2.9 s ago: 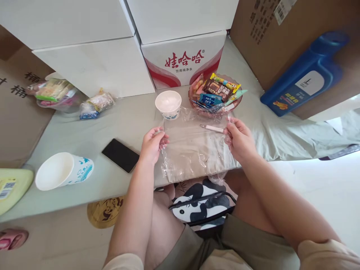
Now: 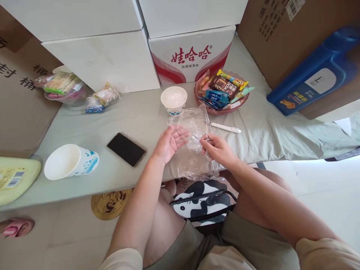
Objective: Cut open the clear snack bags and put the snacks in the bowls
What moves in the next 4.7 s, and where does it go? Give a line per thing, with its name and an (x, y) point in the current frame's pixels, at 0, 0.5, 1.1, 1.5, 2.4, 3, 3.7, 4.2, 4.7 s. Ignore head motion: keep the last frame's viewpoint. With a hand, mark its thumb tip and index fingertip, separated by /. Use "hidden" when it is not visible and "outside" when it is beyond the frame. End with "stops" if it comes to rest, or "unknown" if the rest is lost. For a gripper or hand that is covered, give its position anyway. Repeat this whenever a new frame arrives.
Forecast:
clear plastic wrapper: (191, 143) (191, 143) (200, 156) (190, 143) (191, 137) (193, 137) (196, 137) (196, 141) hidden
left hand: (178, 125)/(183, 130) (186, 134)/(183, 133) (178, 139)/(181, 146) (180, 138)/(173, 123) (184, 137)/(181, 133) (176, 137)/(172, 129) (197, 135)/(198, 138) (185, 138)/(186, 142) (181, 142)/(184, 146)
right hand: (198, 143)/(201, 144) (200, 138)/(200, 141) (213, 141)/(216, 143) (202, 140)/(206, 124) (202, 135)/(199, 134) (202, 138)/(206, 129) (200, 135)/(202, 133) (196, 140)/(205, 140) (171, 110)/(167, 109)

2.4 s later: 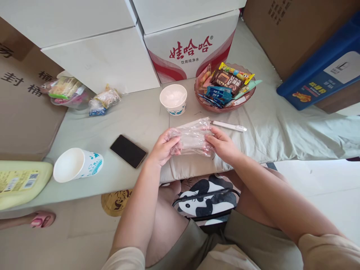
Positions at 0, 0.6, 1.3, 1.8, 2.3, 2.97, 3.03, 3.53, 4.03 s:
clear plastic wrapper: (191, 138) (193, 137) (197, 138) (197, 142) hidden hidden hidden hidden (173, 99)
clear plastic wrapper: (110, 97) (110, 97) (110, 97) (110, 97) (110, 97) (110, 97) (110, 97) (118, 103) (195, 134)
yellow snack packet: (109, 97) (109, 97) (109, 97) (109, 97) (109, 97) (109, 97) (109, 97) (117, 104) (194, 135)
left hand: (183, 139)/(181, 134) (176, 138)/(172, 129) (196, 137)/(199, 138) (185, 140)/(186, 143) (181, 144)/(184, 148) (171, 144)/(175, 147) (171, 144)/(175, 147) (167, 144)/(171, 147) (169, 140)/(173, 147)
right hand: (203, 136)/(200, 134) (203, 139)/(207, 128) (200, 136)/(203, 133) (197, 141)/(206, 140) (171, 109)/(166, 109) (124, 101)/(119, 93) (118, 106)/(111, 95) (112, 107)/(117, 102) (189, 135)/(190, 133)

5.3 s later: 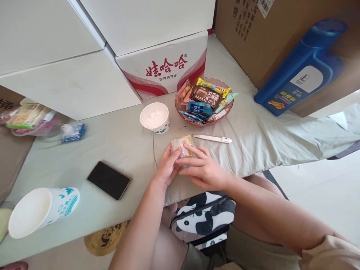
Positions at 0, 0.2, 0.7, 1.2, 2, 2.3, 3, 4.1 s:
clear plastic wrapper: (181, 146) (174, 147) (173, 145) (142, 143) (182, 157) (178, 156) (185, 151) (181, 164)
yellow snack packet: (182, 146) (175, 147) (171, 144) (143, 144) (185, 162) (183, 161) (180, 153) (181, 163)
white craft knife: (213, 138) (210, 138) (199, 144) (192, 152) (208, 145) stops
left hand: (182, 146)/(182, 143) (175, 149)/(169, 143) (179, 153)/(167, 143) (148, 144)/(138, 142) (171, 150)/(170, 149) (162, 146)/(161, 140) (164, 155)/(161, 143) (169, 159)/(163, 159)
right hand: (190, 172)/(180, 172) (211, 146)/(210, 136) (207, 151)/(208, 163) (197, 158)/(197, 164) (196, 163)/(190, 149) (195, 165)/(188, 153) (213, 148)/(208, 143) (197, 163)/(191, 157)

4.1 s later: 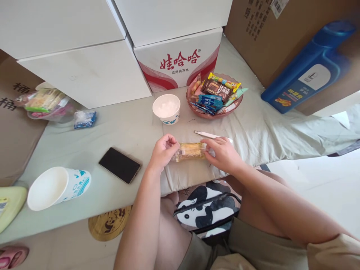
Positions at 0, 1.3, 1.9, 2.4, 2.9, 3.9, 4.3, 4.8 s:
clear plastic wrapper: (190, 151) (196, 145) (191, 152) (188, 148) (191, 157) (191, 146) (182, 149) (180, 146)
yellow snack packet: (190, 151) (191, 139) (193, 140) (205, 131) (185, 137) (195, 87) stops
left hand: (180, 145)/(174, 145) (187, 149)/(182, 143) (184, 135)/(185, 139) (179, 136)/(177, 139) (198, 140)/(188, 136) (198, 97)/(193, 98) (186, 182)/(187, 172) (167, 154)/(169, 155)
right hand: (206, 151)/(199, 145) (209, 154)/(202, 153) (199, 155)/(194, 133) (205, 139)/(206, 132) (191, 149)/(189, 138) (200, 153)/(193, 148) (197, 164)/(189, 150) (197, 159)/(194, 153)

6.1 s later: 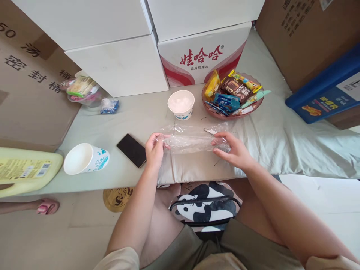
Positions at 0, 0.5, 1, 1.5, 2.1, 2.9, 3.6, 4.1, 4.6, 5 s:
clear plastic wrapper: (190, 141) (195, 139) (195, 143) (196, 144) (195, 143) (194, 144) (196, 142) (193, 146) (206, 163) (206, 146)
left hand: (162, 135)/(164, 138) (166, 135)/(167, 138) (169, 136)/(168, 140) (168, 135)/(169, 138) (170, 139)/(170, 140) (172, 139)/(171, 141) (166, 135)/(166, 137) (170, 142)/(171, 133) (181, 142)/(182, 135) (200, 144)/(198, 140)
right hand: (212, 150)/(214, 138) (228, 127)/(226, 131) (223, 133)/(220, 137) (222, 136)/(219, 137) (223, 145)/(219, 138) (221, 145)/(216, 139) (227, 134)/(224, 131) (212, 150)/(206, 151) (204, 154)/(202, 152) (209, 140)/(210, 138)

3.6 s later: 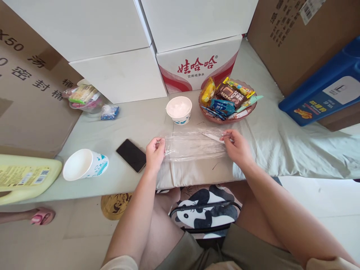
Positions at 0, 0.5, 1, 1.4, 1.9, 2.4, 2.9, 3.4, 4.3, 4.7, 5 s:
clear plastic wrapper: (194, 146) (192, 150) (205, 166) (204, 149) (197, 154) (194, 148) (198, 150) (200, 159) (198, 148) (201, 149) (201, 148)
left hand: (165, 139)/(165, 142) (169, 147)/(170, 138) (180, 146)/(180, 139) (198, 148)/(196, 144) (194, 146)/(189, 140) (189, 146)/(187, 146) (181, 149)/(186, 149) (183, 145)/(188, 157) (193, 146)/(192, 142) (188, 144)/(186, 142) (185, 142)/(184, 145)
right hand: (224, 138)/(221, 135) (210, 154)/(204, 154) (202, 158)/(200, 156) (206, 143)/(208, 142) (204, 146)/(203, 140) (209, 146)/(205, 140) (219, 142)/(213, 133) (206, 144)/(209, 133) (205, 144)/(209, 146) (218, 138)/(217, 138) (215, 140)/(218, 142)

